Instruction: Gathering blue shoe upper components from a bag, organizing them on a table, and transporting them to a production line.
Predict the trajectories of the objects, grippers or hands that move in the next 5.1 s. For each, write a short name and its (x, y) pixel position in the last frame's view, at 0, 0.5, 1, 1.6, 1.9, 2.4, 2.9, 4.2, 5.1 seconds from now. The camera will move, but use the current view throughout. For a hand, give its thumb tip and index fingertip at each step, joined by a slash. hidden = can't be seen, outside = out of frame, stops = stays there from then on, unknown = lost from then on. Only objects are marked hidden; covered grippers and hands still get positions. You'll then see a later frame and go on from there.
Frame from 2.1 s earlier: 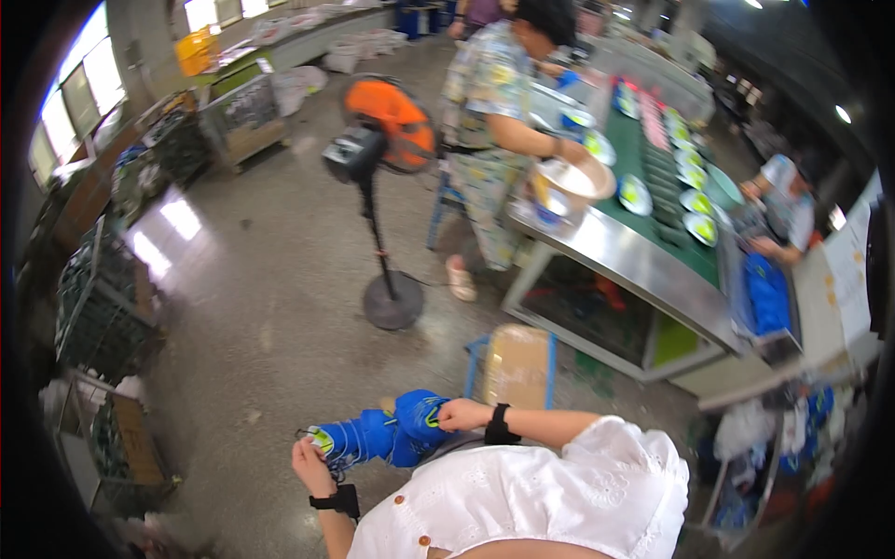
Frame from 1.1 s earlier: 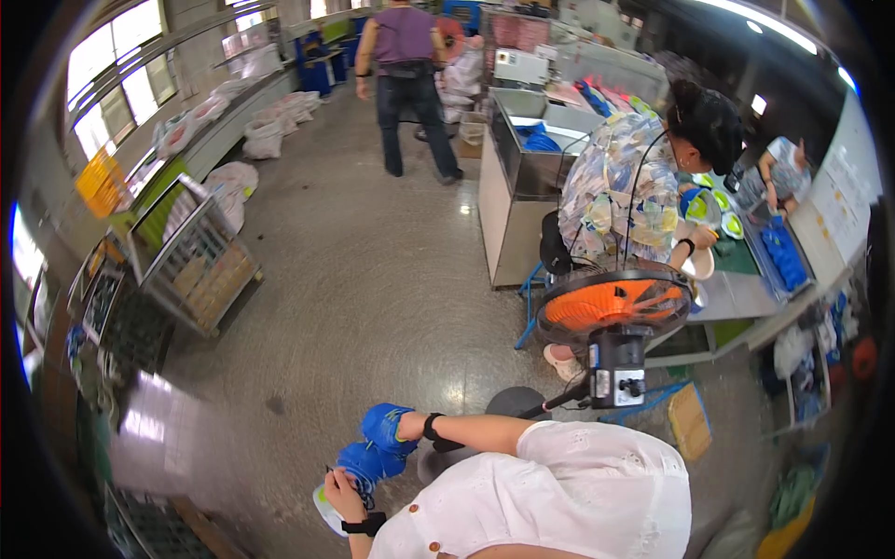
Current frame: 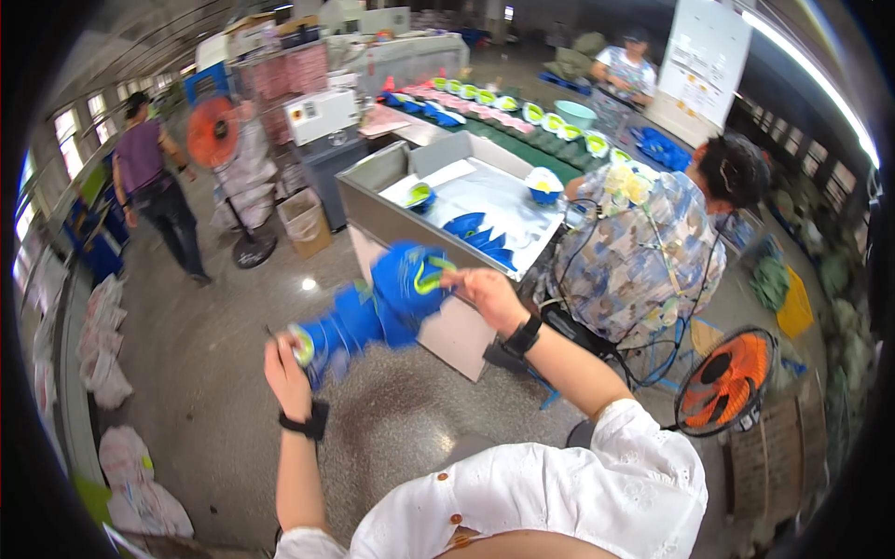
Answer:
bundle of blue shoe uppers: (375, 310) (429, 206) (441, 214) (441, 214) (441, 214) (441, 214) (441, 214) hidden hidden
black cord: (271, 335) (457, 250) (436, 383) (441, 406) outside hidden hidden (790, 434) (810, 335)
left hand: (283, 341)/(295, 346) (368, 235)/(373, 236) (406, 366)/(411, 358) (418, 521)/(421, 518) (474, 558)/(474, 548) outside/(579, 551) outside (796, 425)/(794, 434) (814, 330)/(812, 336)
right hand: (467, 283)/(466, 291) (459, 263)/(463, 268) (420, 409)/(422, 413) (442, 558)/(443, 556) outside outside (660, 555)/(664, 548) (794, 433)/(791, 435) (810, 341)/(807, 343)

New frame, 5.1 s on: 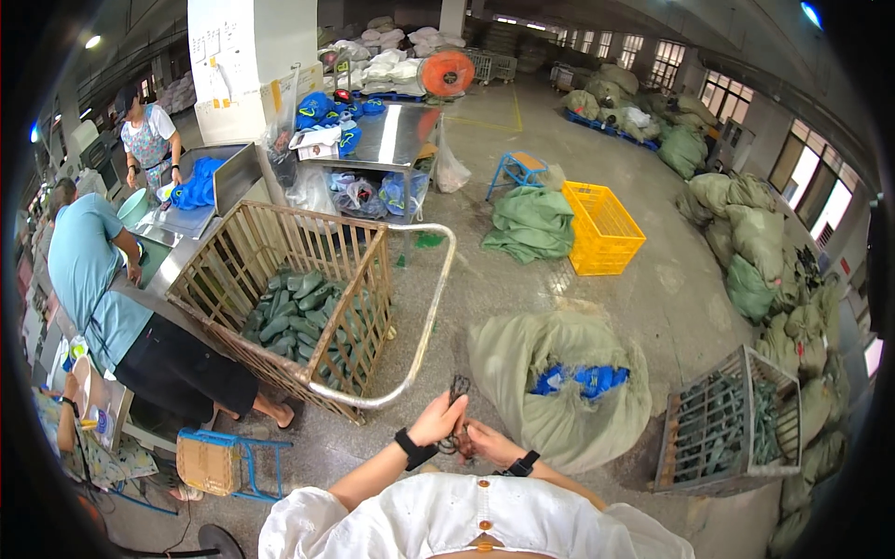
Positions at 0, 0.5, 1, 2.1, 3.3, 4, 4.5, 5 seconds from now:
black cord: (456, 416) (504, 304) (507, 249) (453, 178) (417, 141) (405, 131) (389, 128) (275, 104)
left hand: (466, 402)/(462, 419) (506, 294)/(512, 313) (513, 260)/(507, 269) (448, 168)/(451, 173) (413, 134)/(409, 135) (399, 129)/(401, 132) (393, 127)/(386, 124) (274, 102)/(270, 102)
right hand: (471, 426)/(458, 434) (503, 302)/(502, 306) (508, 240)/(507, 244) (455, 174)/(453, 179) (425, 143)/(415, 147) (402, 131)/(401, 137) (392, 128)/(385, 132) (398, 157)/(382, 152)

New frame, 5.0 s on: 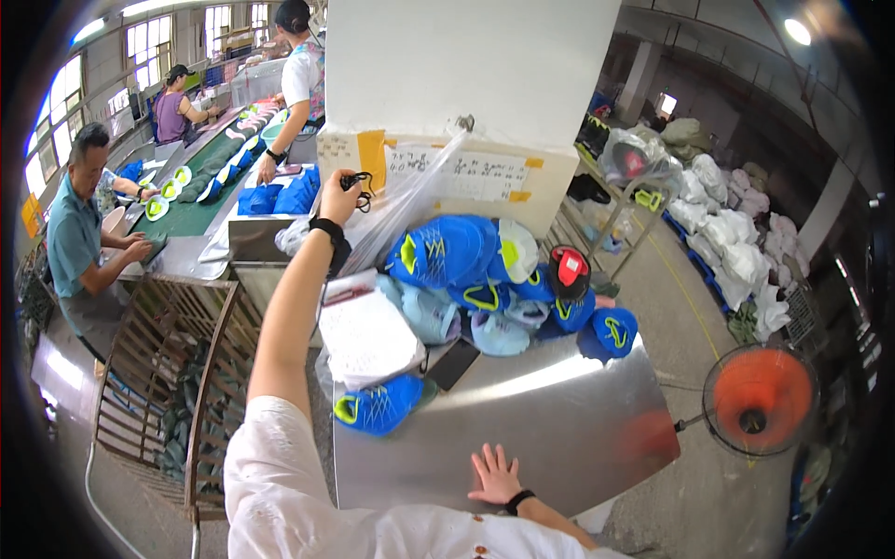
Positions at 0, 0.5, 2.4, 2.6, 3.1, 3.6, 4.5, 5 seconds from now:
black cord: (358, 189) (397, 204) hidden hidden hidden hidden hidden hidden
blue shoe upper with white and lime lining: (439, 253) (439, 253) (468, 353) (460, 359) (463, 354) (450, 213) (447, 222) (443, 232)
left hand: (355, 185)/(350, 178) (401, 204)/(395, 211) (433, 366)/(437, 362) (419, 362)/(428, 355) (426, 351)/(430, 347) (428, 246)/(422, 232) (450, 252)/(460, 238) (439, 275)/(456, 256)

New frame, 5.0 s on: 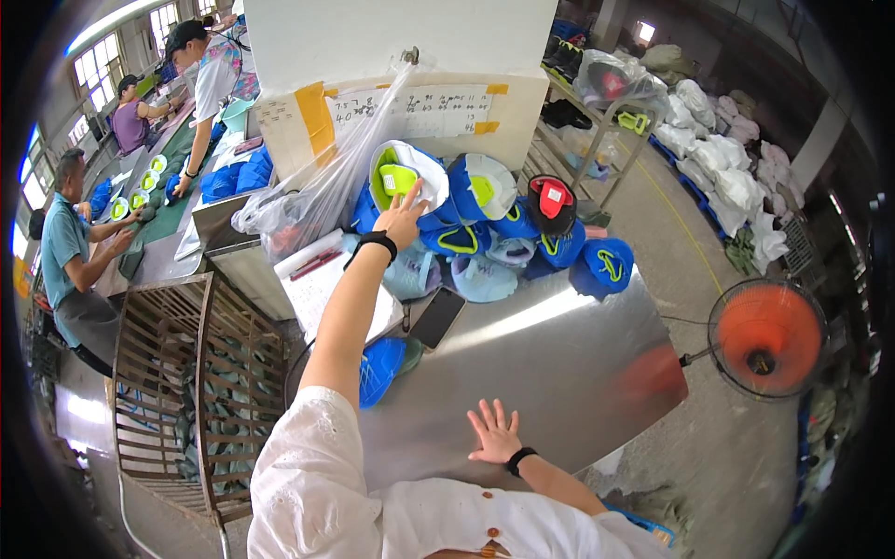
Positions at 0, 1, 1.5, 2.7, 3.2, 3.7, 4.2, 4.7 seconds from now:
red pen: (315, 266) (315, 266) (315, 266) (315, 266) (312, 274) (311, 279) (377, 313) (375, 315)
left hand: (409, 226)/(425, 202) (376, 510)/(350, 489) (403, 527)/(364, 497) (417, 537)/(379, 510) (416, 539)/(378, 510) unknown
right hand: (473, 457)/(473, 413) (471, 448)/(468, 405) (441, 400)/(447, 394) (337, 263)/(337, 262) (335, 268)/(336, 266) (334, 268)/(337, 263) (362, 328)/(364, 327) (359, 332)/(366, 333)

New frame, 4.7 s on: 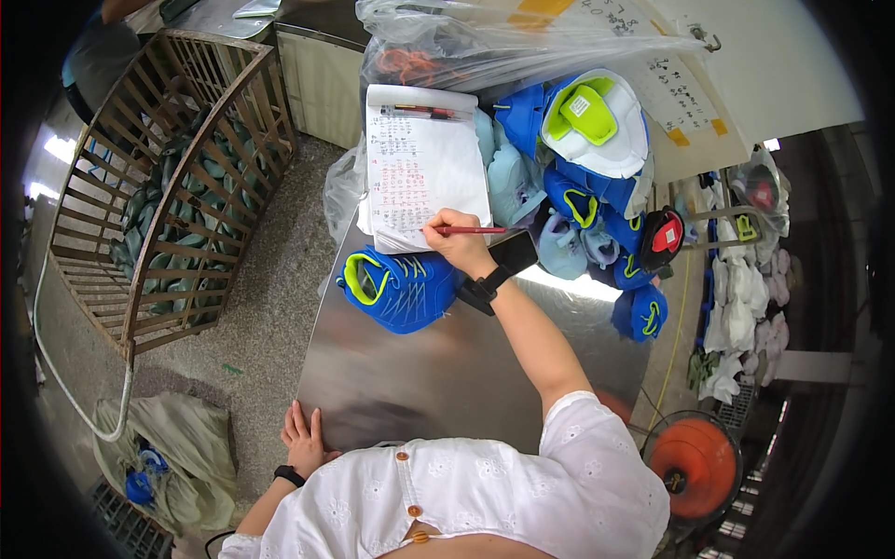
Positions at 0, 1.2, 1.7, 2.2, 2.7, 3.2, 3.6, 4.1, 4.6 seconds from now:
red pen: (470, 229) (423, 142) (422, 114) stops
grey pen with black grip: (414, 113) (414, 113) (415, 111) (437, 135) (463, 205) (470, 225) (461, 225) stops
right hand: (427, 228)/(433, 232) (457, 136)/(461, 131) (432, 111)/(434, 114) (428, 137)/(429, 144) (445, 212)/(444, 209) (431, 230)/(435, 230) stops

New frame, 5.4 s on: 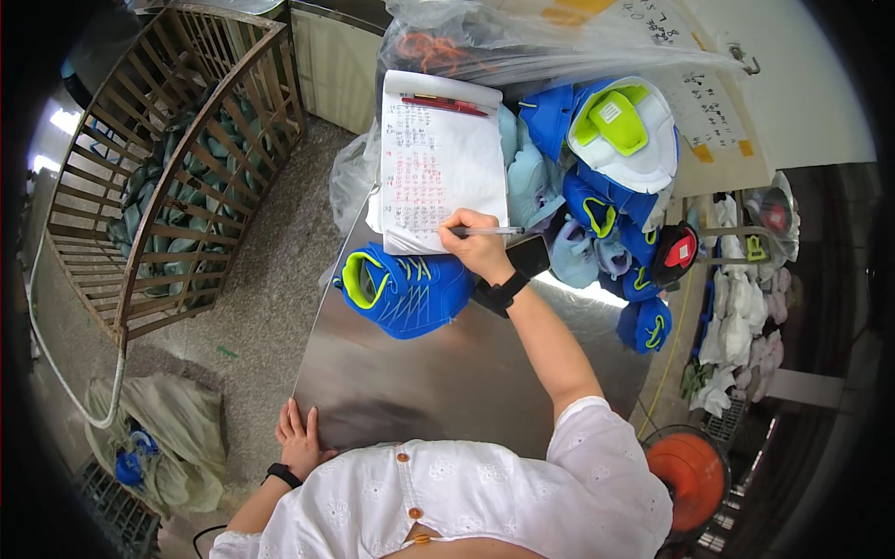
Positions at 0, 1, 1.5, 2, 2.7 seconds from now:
grey pen with black grip: (482, 231) (442, 112) hidden hidden hidden
left hand: (332, 455)/(309, 411) (338, 444)/(316, 403) (341, 430)/(323, 393) (337, 490)/(326, 477) (265, 530)/(259, 524)
right hand: (441, 230)/(445, 232) (456, 117)/(461, 112) (382, 178)/(375, 153) (345, 417)/(309, 378) (352, 407)/(357, 389)

